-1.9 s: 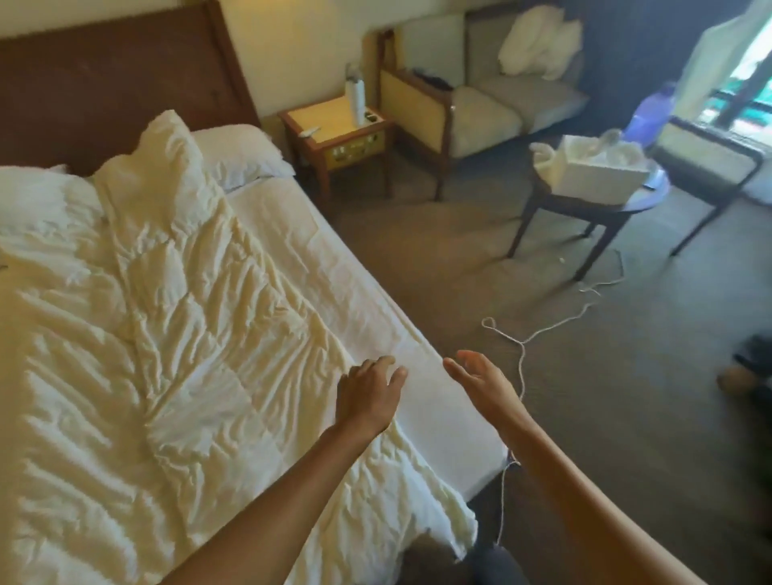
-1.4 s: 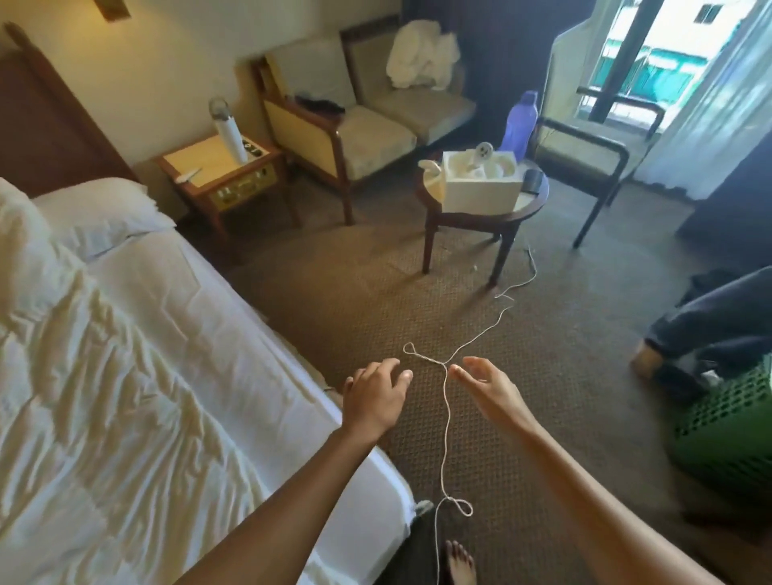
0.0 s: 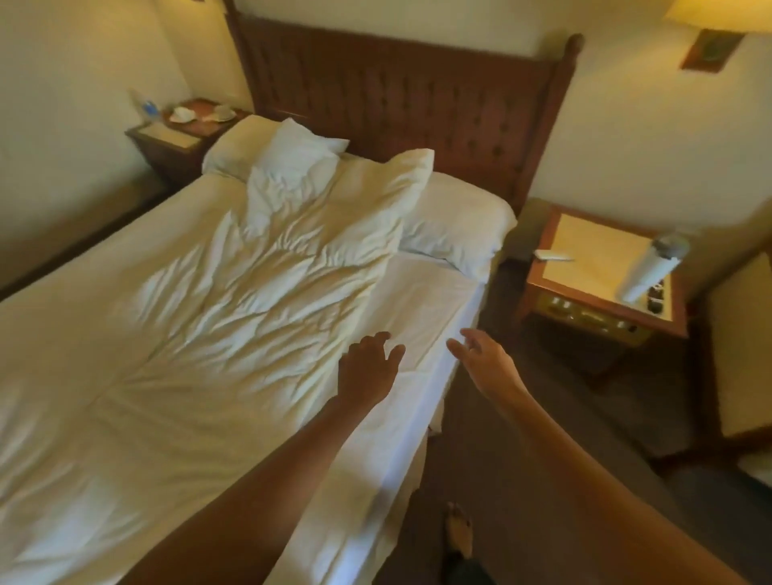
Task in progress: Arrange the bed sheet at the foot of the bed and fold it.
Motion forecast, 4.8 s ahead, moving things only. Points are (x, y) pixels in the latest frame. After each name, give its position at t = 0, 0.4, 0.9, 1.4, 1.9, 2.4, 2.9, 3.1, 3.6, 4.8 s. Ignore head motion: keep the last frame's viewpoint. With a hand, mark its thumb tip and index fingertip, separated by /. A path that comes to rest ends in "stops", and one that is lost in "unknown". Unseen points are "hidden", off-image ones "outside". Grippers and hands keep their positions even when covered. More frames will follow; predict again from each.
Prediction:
white quilted duvet: (199, 344) (199, 344) (199, 344) (199, 344) (318, 224) (313, 235) (312, 244) (311, 232) (314, 228) (322, 225)
left hand: (399, 345)/(389, 334) (403, 250)/(388, 248) (388, 196)/(363, 193) (390, 212)/(358, 208) (384, 213)/(374, 220) (322, 227)/(304, 233) (311, 235)/(292, 241) (326, 229)/(312, 235) (378, 246)/(369, 244) (392, 227)/(377, 226)
right hand: (448, 339)/(459, 329) (439, 229)/(442, 225) (398, 178)/(399, 169) (380, 199)/(372, 190) (367, 199)/(372, 205) (337, 198)/(338, 192) (341, 197)/(343, 188) (342, 198)/(339, 198) (390, 218)/(385, 217) (409, 181)/(407, 176)

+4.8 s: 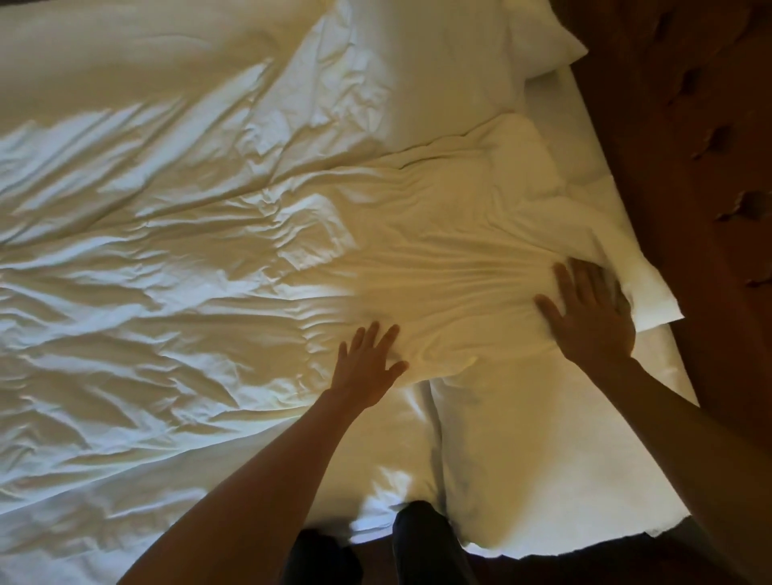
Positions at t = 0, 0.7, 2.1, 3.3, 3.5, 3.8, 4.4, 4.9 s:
white quilted duvet: (277, 259) (173, 212) stops
left hand: (404, 360)/(393, 321) (130, 537)/(91, 475) unknown
right hand: (543, 298)/(564, 271) (173, 492)/(210, 400) unknown

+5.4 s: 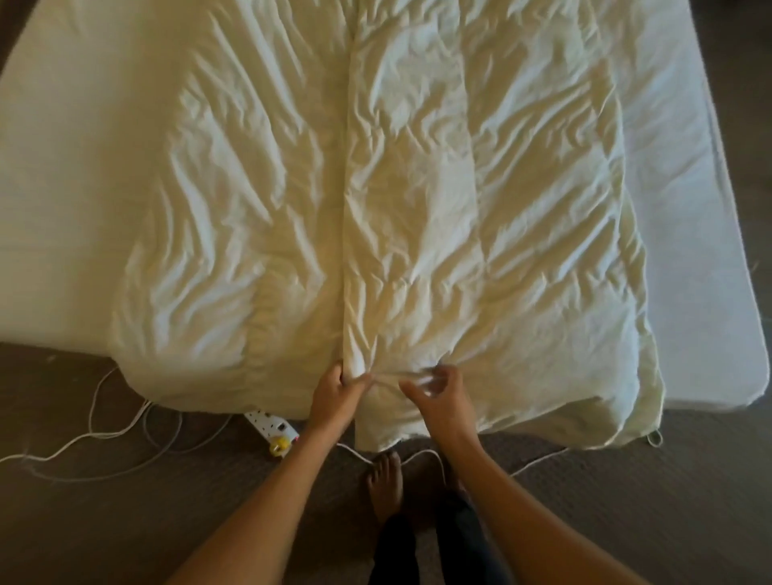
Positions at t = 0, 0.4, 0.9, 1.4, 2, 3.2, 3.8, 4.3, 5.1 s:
white quilted duvet: (386, 205) (384, 244) (380, 238) (386, 266) (389, 295) (376, 108) stops
left hand: (375, 373)/(360, 367) (356, 392)/(353, 382) (347, 373)/(335, 371) (323, 365)/(320, 375) (335, 455)/(337, 446) outside/(764, 503) outside outside outside
right hand: (399, 384)/(427, 372) (399, 379)/(397, 390) (496, 371)/(501, 366) (603, 360)/(599, 378) (567, 431)/(573, 426) outside unknown

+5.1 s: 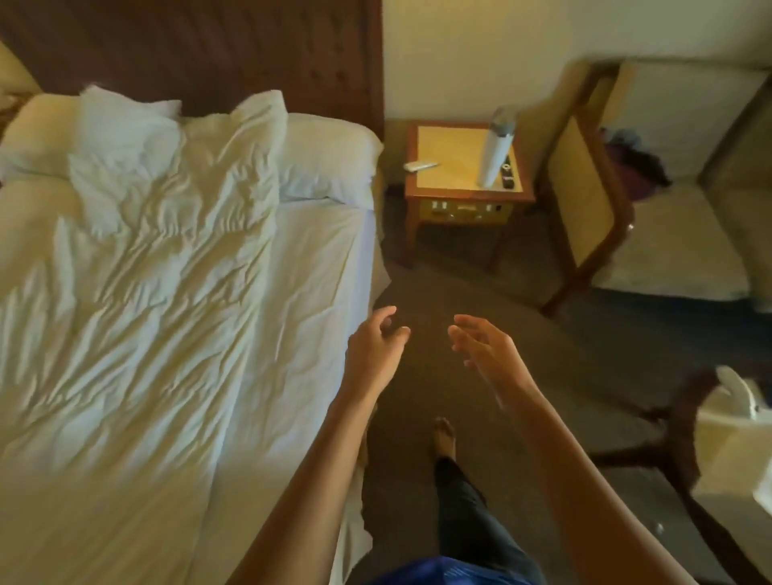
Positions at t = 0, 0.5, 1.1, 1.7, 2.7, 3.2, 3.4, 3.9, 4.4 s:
white quilted duvet: (127, 326) (127, 326) (127, 326) (127, 326) (137, 272) (121, 251) (117, 255) (131, 273) (6, 569)
left hand: (406, 319)/(394, 301) (352, 170)/(340, 166) (272, 121)/(264, 122) (274, 170)/(250, 180) (128, 168)/(118, 170) (75, 157)/(38, 154) (81, 169)/(36, 159) (106, 187)/(90, 193) (125, 179)/(108, 185)
right hand: (452, 325)/(456, 312) (387, 155)/(387, 157) (293, 97)/(290, 99) (283, 149)/(261, 135) (163, 115)/(153, 109) (90, 114)/(74, 95) (85, 124)/(68, 106) (96, 143)/(86, 130) (134, 156)/(120, 144)

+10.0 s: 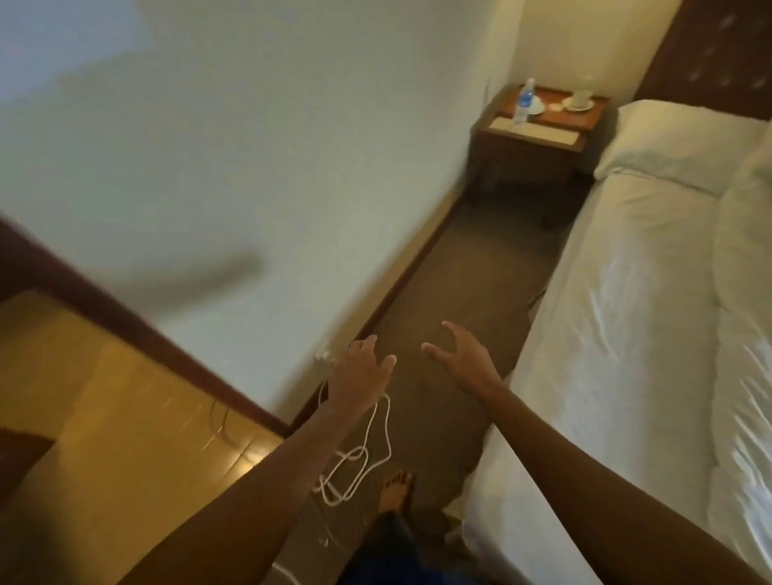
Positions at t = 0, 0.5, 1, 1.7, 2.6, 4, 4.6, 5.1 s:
white quilted duvet: (745, 374) (745, 374) (745, 374) (745, 374) outside outside outside outside
left hand: (393, 356)/(373, 335) (489, 210)/(479, 197) (595, 118)/(590, 110) (718, 79)/(721, 79) outside outside outside outside
right hand: (422, 346)/(444, 322) (514, 206)/(540, 205) (614, 113)/(637, 118) (721, 85)/(739, 101) outside outside outside outside

